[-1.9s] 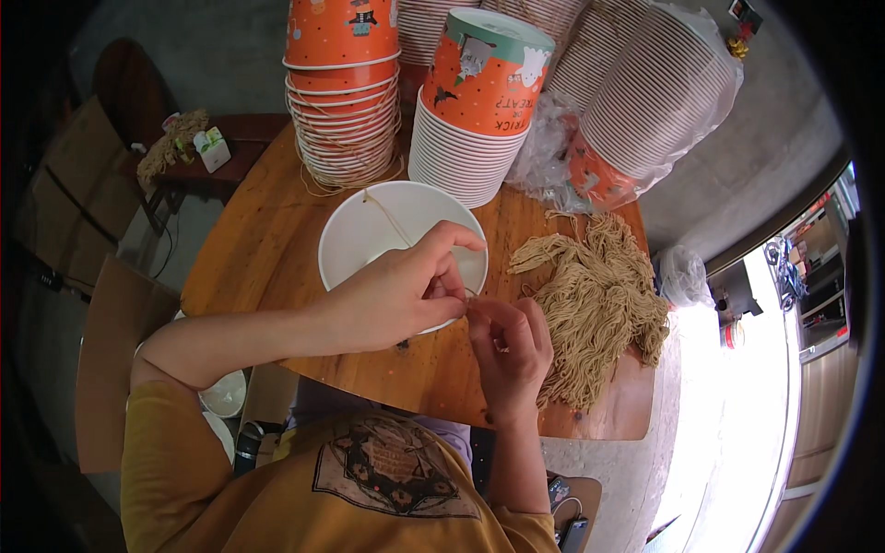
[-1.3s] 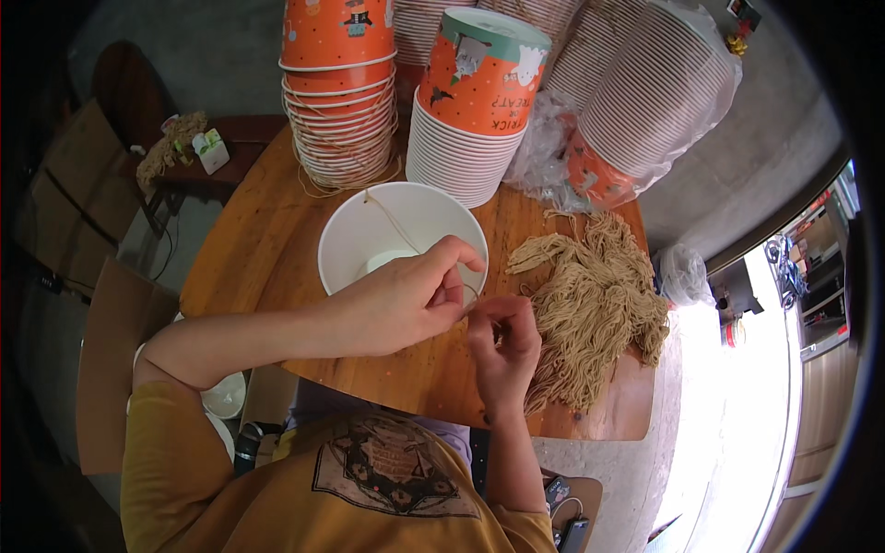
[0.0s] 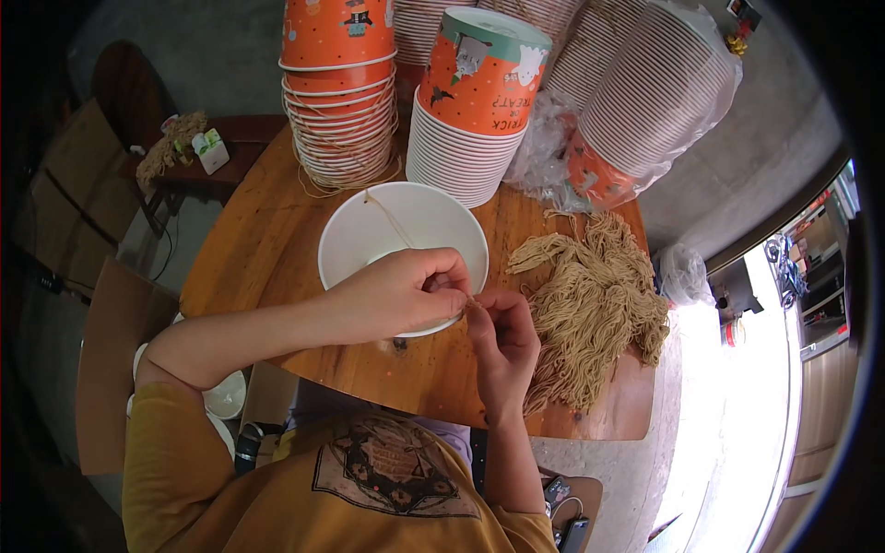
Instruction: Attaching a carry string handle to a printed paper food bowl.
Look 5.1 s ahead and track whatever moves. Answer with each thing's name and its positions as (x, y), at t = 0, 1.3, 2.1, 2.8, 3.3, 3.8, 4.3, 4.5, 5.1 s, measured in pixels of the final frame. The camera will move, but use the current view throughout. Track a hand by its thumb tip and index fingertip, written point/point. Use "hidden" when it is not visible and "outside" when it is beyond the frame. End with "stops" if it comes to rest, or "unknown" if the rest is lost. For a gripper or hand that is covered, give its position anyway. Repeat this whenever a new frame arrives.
tan twine string: (401, 232) (394, 234) (395, 233) (397, 233) (396, 234) (399, 236) (400, 233) (404, 233) (410, 253)
left hand: (462, 302)/(457, 300) (455, 307)/(452, 303) (460, 306)/(456, 307) (464, 302)/(462, 306) (447, 303)/(449, 292) (451, 305)/(445, 297) (447, 300)/(444, 289) (443, 296)/(445, 285) (469, 323)/(484, 311)
right hand: (474, 309)/(478, 303) (481, 307)/(479, 303) (470, 312)/(474, 311) (475, 309)/(483, 301) (478, 312)/(478, 307) (463, 319)/(477, 304) (474, 328)/(488, 326) (473, 338)/(492, 326) (511, 322)/(519, 310)

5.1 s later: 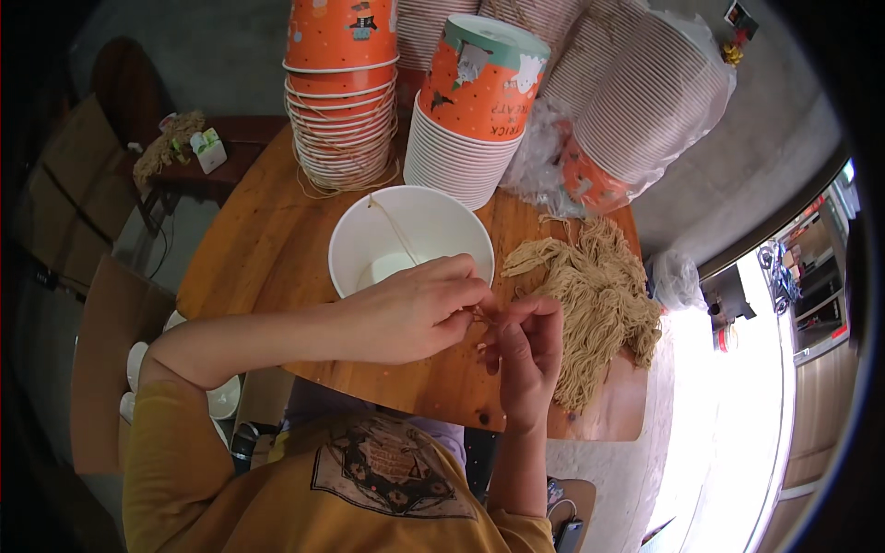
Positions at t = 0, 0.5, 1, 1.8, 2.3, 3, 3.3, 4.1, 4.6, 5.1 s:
orange printed paper bowl: (411, 256) (419, 258) (418, 259) (416, 260) (423, 258) (420, 250) (431, 254) (422, 267) (290, 334) outside
tan twine string: (409, 253) (414, 250) (425, 251) (440, 268) (464, 282) (456, 272) (448, 280) (451, 272) (404, 110) outside
left hand: (466, 322)/(481, 311) (470, 323)/(465, 319) (468, 324)/(456, 315) (452, 337)/(448, 314) (385, 331)/(407, 317) (437, 333)/(429, 323) (424, 337)/(419, 331) (389, 335)/(402, 321) (260, 256)/(295, 242) (195, 185)/(217, 171)
right hand: (507, 321)/(515, 310) (497, 317)/(508, 309) (475, 325)/(491, 317) (503, 328)/(510, 320) (485, 321)/(485, 302) (466, 326)/(462, 308) (457, 326)/(447, 314) (477, 258)/(479, 254) (368, 328)/(370, 304) outside

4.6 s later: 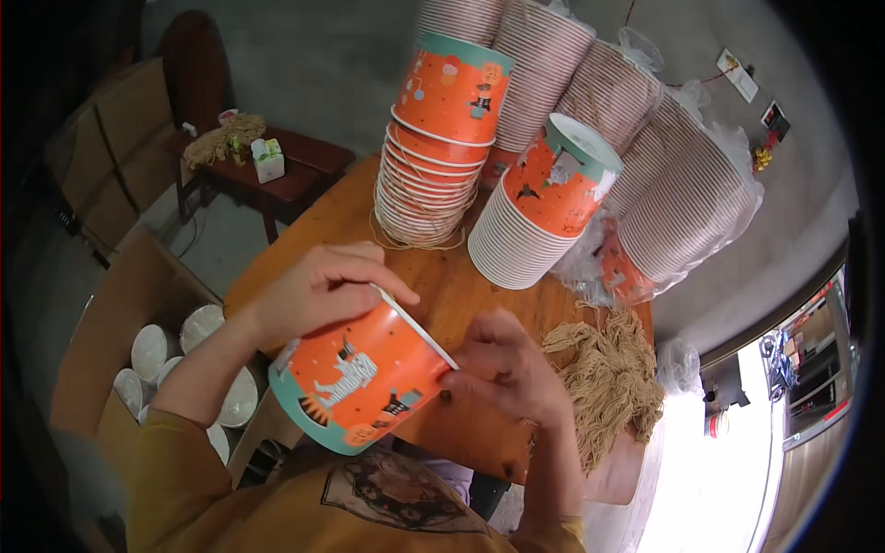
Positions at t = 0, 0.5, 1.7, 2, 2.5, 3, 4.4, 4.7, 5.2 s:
orange printed paper bowl: (362, 373) (495, 8) (441, 96) stops
orange printed paper bowl: (560, 177) (560, 177) (593, 142) (655, 128) (526, 314) (495, 313) (499, 318) stops
tan twine string: (511, 203) (492, 73) hidden hidden hidden hidden hidden hidden hidden
left hand: (371, 303)/(407, 299) (294, 208)/(316, 200) (515, 203)/(504, 179) (567, 148)/(573, 151) (523, 341)/(516, 327) (503, 380)/(512, 361) (477, 374)/(491, 358) (480, 377)/(487, 366) (493, 360)/(508, 346)
right hand: (449, 383)/(453, 363) (529, 57)/(514, 66) (647, 153)/(654, 146) (708, 193)/(718, 187) (589, 384)/(589, 379) (583, 375)/(588, 372) (499, 393)/(510, 399) (497, 385)/(508, 390) (501, 377)/(510, 386)

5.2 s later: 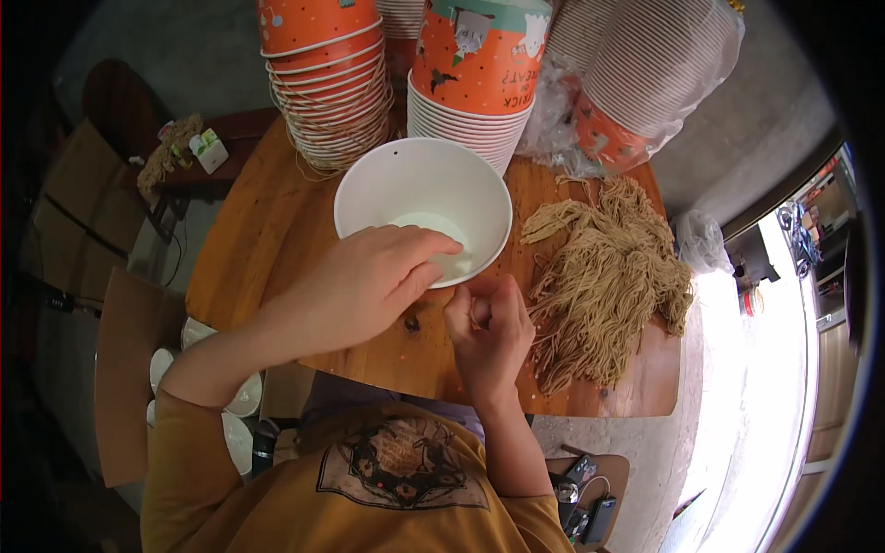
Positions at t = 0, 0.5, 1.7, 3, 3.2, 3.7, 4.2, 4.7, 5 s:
orange printed paper bowl: (423, 213) (405, 226) stops
tan twine string: (460, 271) (459, 262) (483, 275) (480, 268) (467, 270) (466, 271) (478, 274) (493, 282) (485, 276)
left hand: (431, 268)/(447, 247) (454, 250)/(446, 244) (477, 273)/(475, 281) (457, 278)/(472, 247) (453, 282)/(471, 246) (451, 277)/(446, 266) (455, 277)/(457, 260) (469, 284)/(468, 252) (472, 281)/(469, 250)
right hand: (461, 287)/(474, 296) (483, 284)/(494, 282) (512, 223)/(491, 217) (479, 277)/(487, 264) (470, 280)/(483, 274) (469, 279)/(481, 274) (473, 279)/(486, 278) (489, 288)/(502, 282) (497, 288)/(511, 280)

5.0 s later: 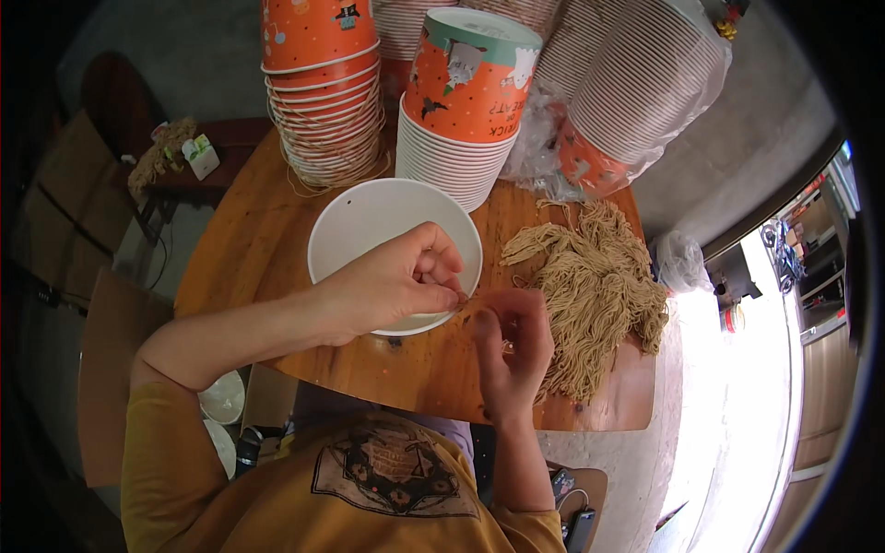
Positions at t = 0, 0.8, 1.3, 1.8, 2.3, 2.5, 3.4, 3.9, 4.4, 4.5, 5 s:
left hand: (454, 301)/(452, 273) (451, 300)/(452, 276) (448, 290)/(449, 273) (453, 290)/(452, 273) (451, 288)/(452, 273) (453, 293)/(454, 276) (455, 299)/(457, 286) (456, 304)/(455, 292) (454, 303)/(450, 288) stops
right hand: (477, 309)/(491, 302) (471, 301)/(473, 302) (484, 305)/(485, 296) (462, 311)/(477, 311) (468, 311)/(476, 313) (467, 311)/(476, 314) (476, 315)/(472, 312) (464, 320)/(463, 316) (455, 320)/(472, 313) (457, 318)/(474, 310) (463, 309)/(474, 300)

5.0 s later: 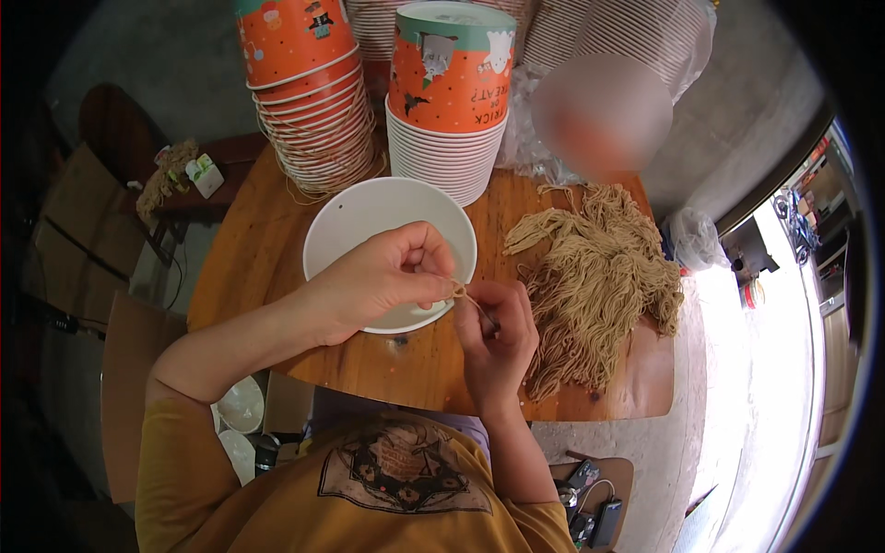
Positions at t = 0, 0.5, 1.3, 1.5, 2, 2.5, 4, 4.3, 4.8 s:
right hand: (462, 302)/(471, 291) (464, 303)/(476, 292) (477, 297)/(468, 296) (479, 293)/(464, 292) (463, 299)/(468, 292) (463, 298)/(471, 294) (466, 295)/(477, 289) (468, 306)/(476, 299) (479, 314)/(466, 299)

